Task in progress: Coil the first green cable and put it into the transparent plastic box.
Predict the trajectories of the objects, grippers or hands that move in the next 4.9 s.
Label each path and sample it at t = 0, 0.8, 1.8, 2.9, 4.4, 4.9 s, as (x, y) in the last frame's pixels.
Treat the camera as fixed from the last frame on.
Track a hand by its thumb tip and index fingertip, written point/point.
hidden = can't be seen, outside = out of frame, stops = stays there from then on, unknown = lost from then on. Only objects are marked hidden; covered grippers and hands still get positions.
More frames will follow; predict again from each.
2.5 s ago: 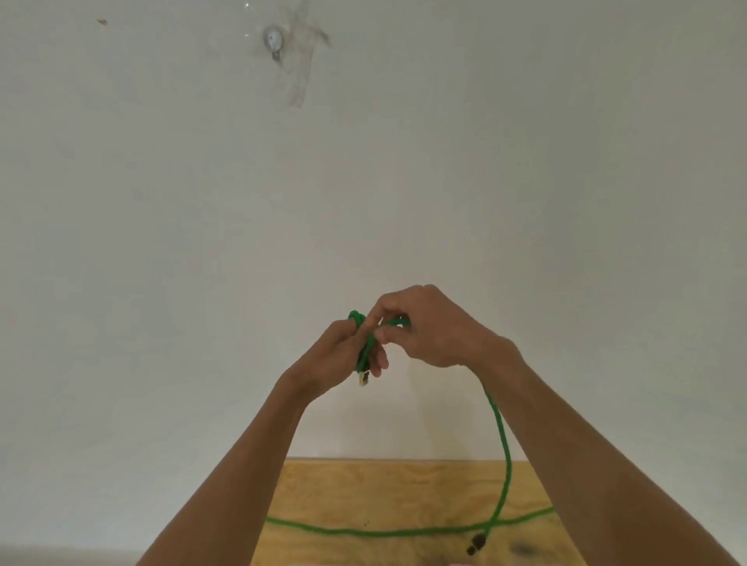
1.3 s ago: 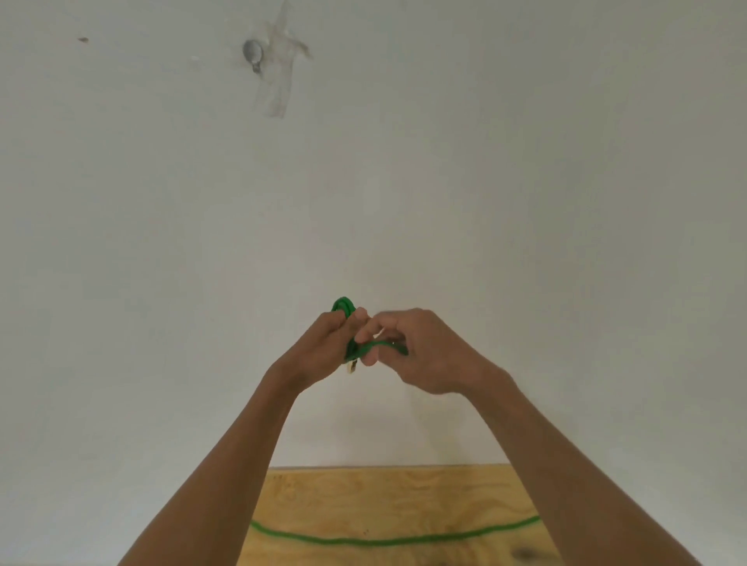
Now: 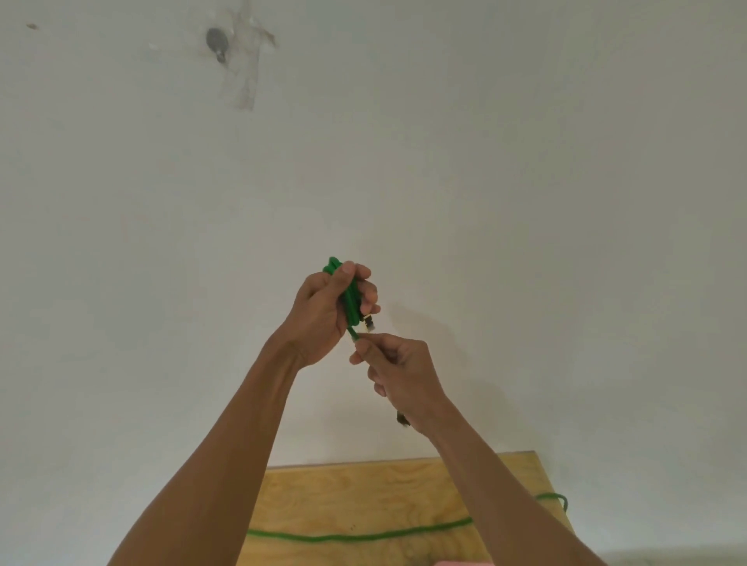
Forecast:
green cable: (349, 299) (342, 337) (349, 317) (345, 319) (337, 368) (319, 377)
left hand: (352, 265)/(372, 282) (332, 286)/(362, 349) (316, 271)/(335, 320) (331, 278)/(343, 314) (349, 342)/(354, 352) (320, 348)/(331, 361)
right hand: (361, 342)/(351, 348) (356, 306)/(351, 314) (350, 283)/(341, 283) (347, 315)/(351, 316) (362, 349)/(356, 350) (339, 354)/(331, 342)

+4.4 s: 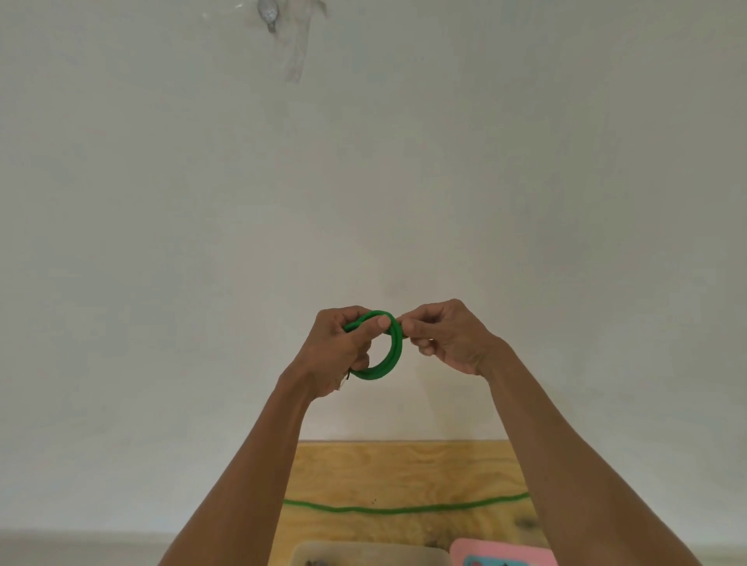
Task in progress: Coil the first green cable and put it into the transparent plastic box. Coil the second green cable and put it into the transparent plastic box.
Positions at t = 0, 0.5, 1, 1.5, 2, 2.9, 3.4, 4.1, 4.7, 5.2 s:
green cable: (375, 344) (355, 353) (339, 386) (341, 463) outside outside stops
green cable: (406, 510) (406, 510) (406, 510) (406, 510) (406, 510) (406, 510) (406, 510) (417, 522) (380, 433) (351, 332)
left hand: (389, 319)/(392, 329) (357, 324)/(368, 338) (332, 351)/(349, 373) (314, 422)/(344, 443) (315, 549)/(314, 531) (316, 565)/(310, 536) (346, 495)/(333, 465) (374, 507)/(368, 502) (326, 423)/(311, 435) (323, 332)/(334, 347)
right hand: (400, 327)/(393, 328) (377, 331)/(369, 319) (353, 371)/(351, 347) (352, 446)/(355, 424) outside/(375, 550) outside/(373, 555) (386, 493)/(403, 469) (469, 503)/(466, 501) (406, 426)/(413, 422) (345, 419)/(346, 386)

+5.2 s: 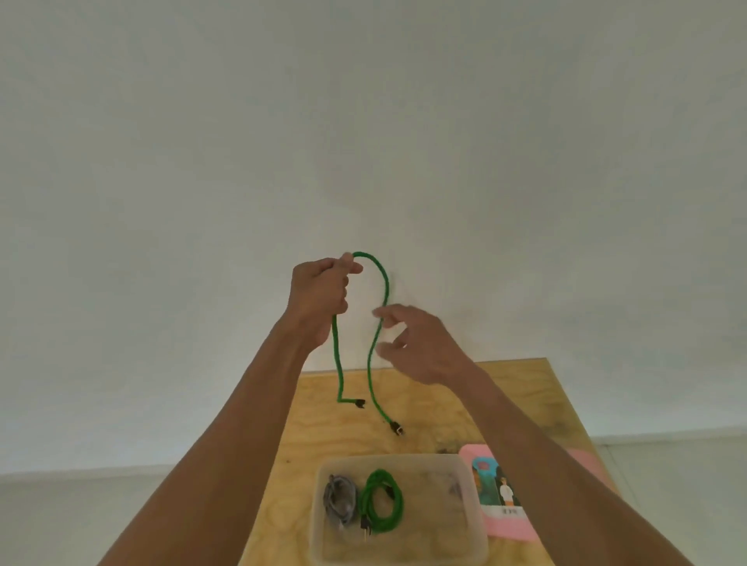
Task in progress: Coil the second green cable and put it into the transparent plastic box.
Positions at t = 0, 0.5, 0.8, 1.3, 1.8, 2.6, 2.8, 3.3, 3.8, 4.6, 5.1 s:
green cable: (371, 258) (424, 255) (451, 199) (453, 228) (458, 338) (423, 243) (442, 229) (463, 195) (461, 137) (455, 194) (465, 159)
left hand: (349, 255)/(361, 272) (387, 255)/(413, 292) (406, 300)/(413, 323) (408, 235)/(440, 246) (464, 218)/(486, 214) (394, 168)/(413, 158) (405, 195)/(420, 198) (455, 187)/(479, 230) (471, 86)/(493, 84) (456, 165)/(476, 211) (467, 117)/(490, 132)
right hand: (376, 344)/(372, 312) (411, 257)/(408, 261) (439, 190)/(433, 200) (427, 238)/(413, 212) (433, 253)/(431, 277) (422, 253)/(416, 259) (440, 238)/(424, 227) (449, 182)/(446, 173) (442, 189)/(430, 206) (454, 161)/(455, 149) (436, 204)/(449, 228)

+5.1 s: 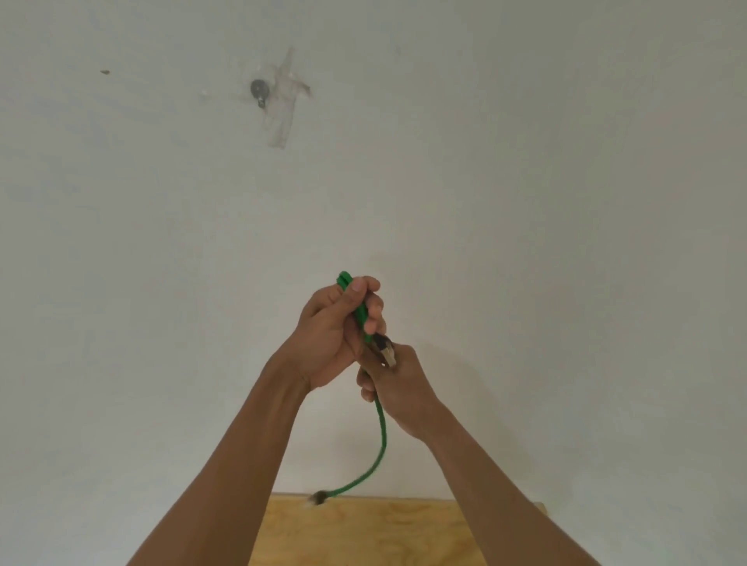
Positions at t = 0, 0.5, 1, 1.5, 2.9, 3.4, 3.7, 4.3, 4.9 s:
green cable: (361, 315) (328, 329) (357, 363) (381, 348) (347, 368) (347, 361) (343, 375) (321, 369) (325, 378)
left hand: (364, 283)/(382, 295) (342, 309)/(351, 320) (358, 327)/(384, 373) (392, 319)/(413, 349) (350, 318)/(359, 380) (345, 313)/(349, 372) (328, 312)/(329, 367) (308, 314)/(307, 367) (316, 329)/(309, 370)
right hand: (354, 344)/(360, 367) (340, 368)/(347, 333) (363, 329)/(365, 319) (386, 345)/(373, 357) (353, 350)/(370, 343) (335, 332)/(354, 338) (333, 337)/(352, 344) (324, 367)/(333, 353) (320, 376)/(321, 363)

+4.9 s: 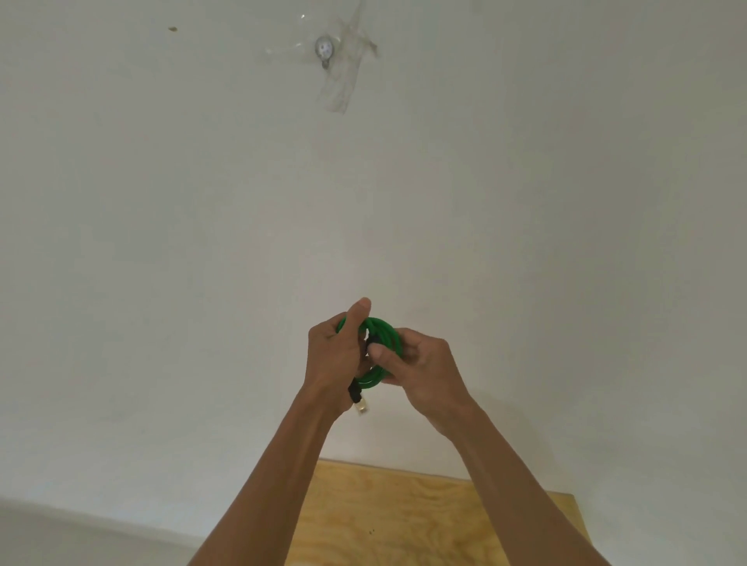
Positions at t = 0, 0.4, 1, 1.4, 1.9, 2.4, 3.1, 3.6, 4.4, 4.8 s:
green cable: (375, 350) (383, 353) (372, 376) (373, 385) (376, 403) (385, 412) (378, 508) outside outside outside
left hand: (367, 301)/(359, 341) (390, 312)/(386, 343) (389, 350)/(381, 365) (382, 345)/(379, 373) (388, 364)/(384, 390) (376, 370)/(387, 399) (332, 441)/(348, 454) outside/(312, 562) outside outside/(321, 545)
right hand: (370, 348)/(370, 336) (383, 342)/(394, 329) (375, 365)/(397, 376) (379, 363)/(409, 380) (388, 381)/(382, 370) (390, 399)/(394, 379) (384, 491)/(390, 470) outside outside outside

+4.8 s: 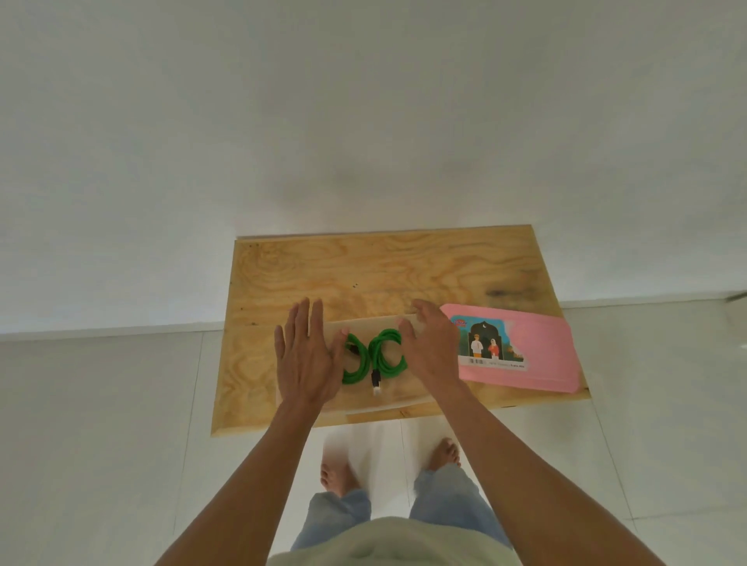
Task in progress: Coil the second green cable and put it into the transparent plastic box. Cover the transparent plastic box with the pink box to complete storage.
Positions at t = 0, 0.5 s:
left hand: (340, 328)/(314, 303) (495, 298)/(466, 272)
right hand: (402, 320)/(411, 303) (548, 295)/(555, 279)

